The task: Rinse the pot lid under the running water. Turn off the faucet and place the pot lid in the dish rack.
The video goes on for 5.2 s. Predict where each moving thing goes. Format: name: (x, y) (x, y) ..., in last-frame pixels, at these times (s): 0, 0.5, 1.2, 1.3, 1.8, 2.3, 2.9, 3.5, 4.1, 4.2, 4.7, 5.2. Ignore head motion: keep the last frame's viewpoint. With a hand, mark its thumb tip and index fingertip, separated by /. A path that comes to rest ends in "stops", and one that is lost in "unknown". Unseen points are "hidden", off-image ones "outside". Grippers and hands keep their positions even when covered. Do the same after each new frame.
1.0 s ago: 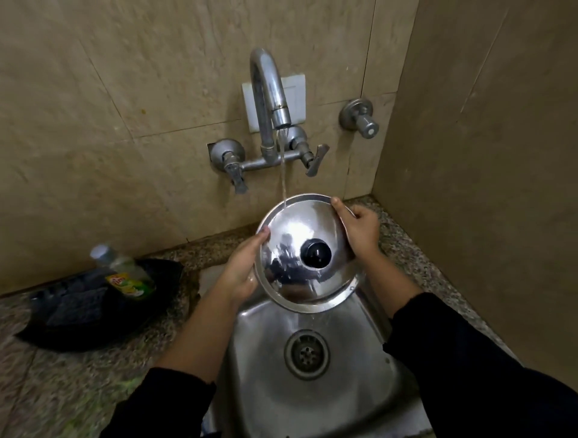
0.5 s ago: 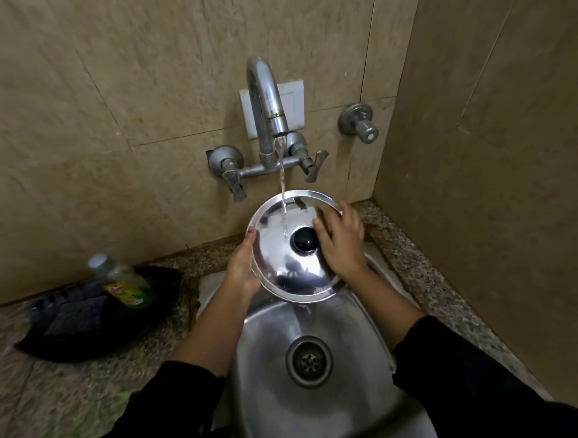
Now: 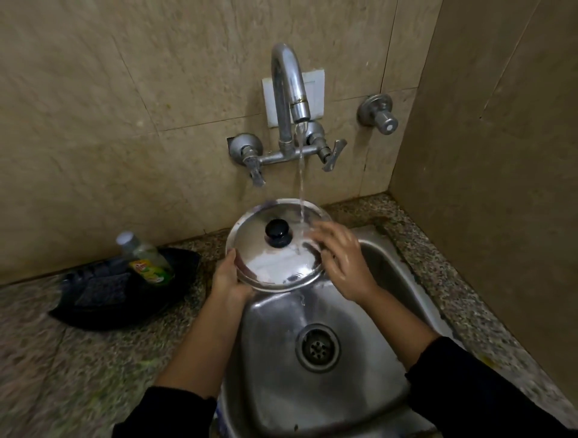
steel pot lid with black knob: (279, 246) (296, 259) (331, 259) (337, 255) (304, 266) (311, 265) (303, 240) (282, 246) (299, 258) (302, 263) (242, 249) outside
left hand: (237, 247)/(251, 247) (232, 240)/(269, 246) (248, 246)/(264, 246) (251, 247)/(268, 246) (241, 249)/(250, 268) (264, 258)/(265, 255) (260, 221)/(260, 221) (236, 223)/(236, 222) (242, 282)/(245, 277) (247, 293)/(249, 286) (161, 304)/(165, 290) outside
right hand: (317, 248)/(306, 232) (308, 231)/(310, 224) (364, 238)/(362, 229) (371, 236)/(368, 227) (325, 250)/(320, 239) (312, 293)/(290, 289) (349, 201)/(344, 214) (326, 171)/(333, 147) (347, 235)/(333, 229) (345, 239)/(329, 234) (302, 229)/(291, 228) outside

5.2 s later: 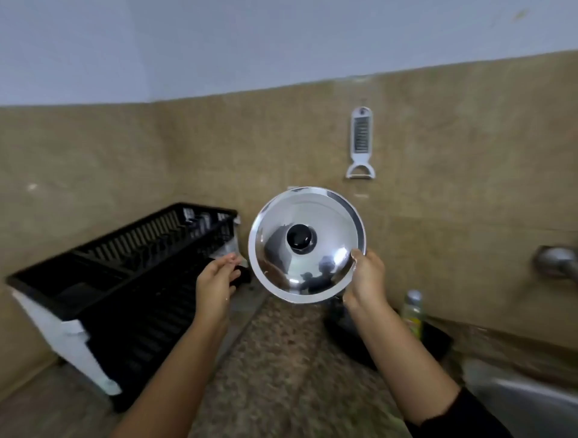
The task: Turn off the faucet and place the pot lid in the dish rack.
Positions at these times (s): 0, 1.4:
steel pot lid with black knob: (307, 245) (191, 202)
left hand: (233, 259)/(238, 253) (142, 215)/(148, 214)
right hand: (352, 253)/(349, 250) (215, 192)/(211, 195)

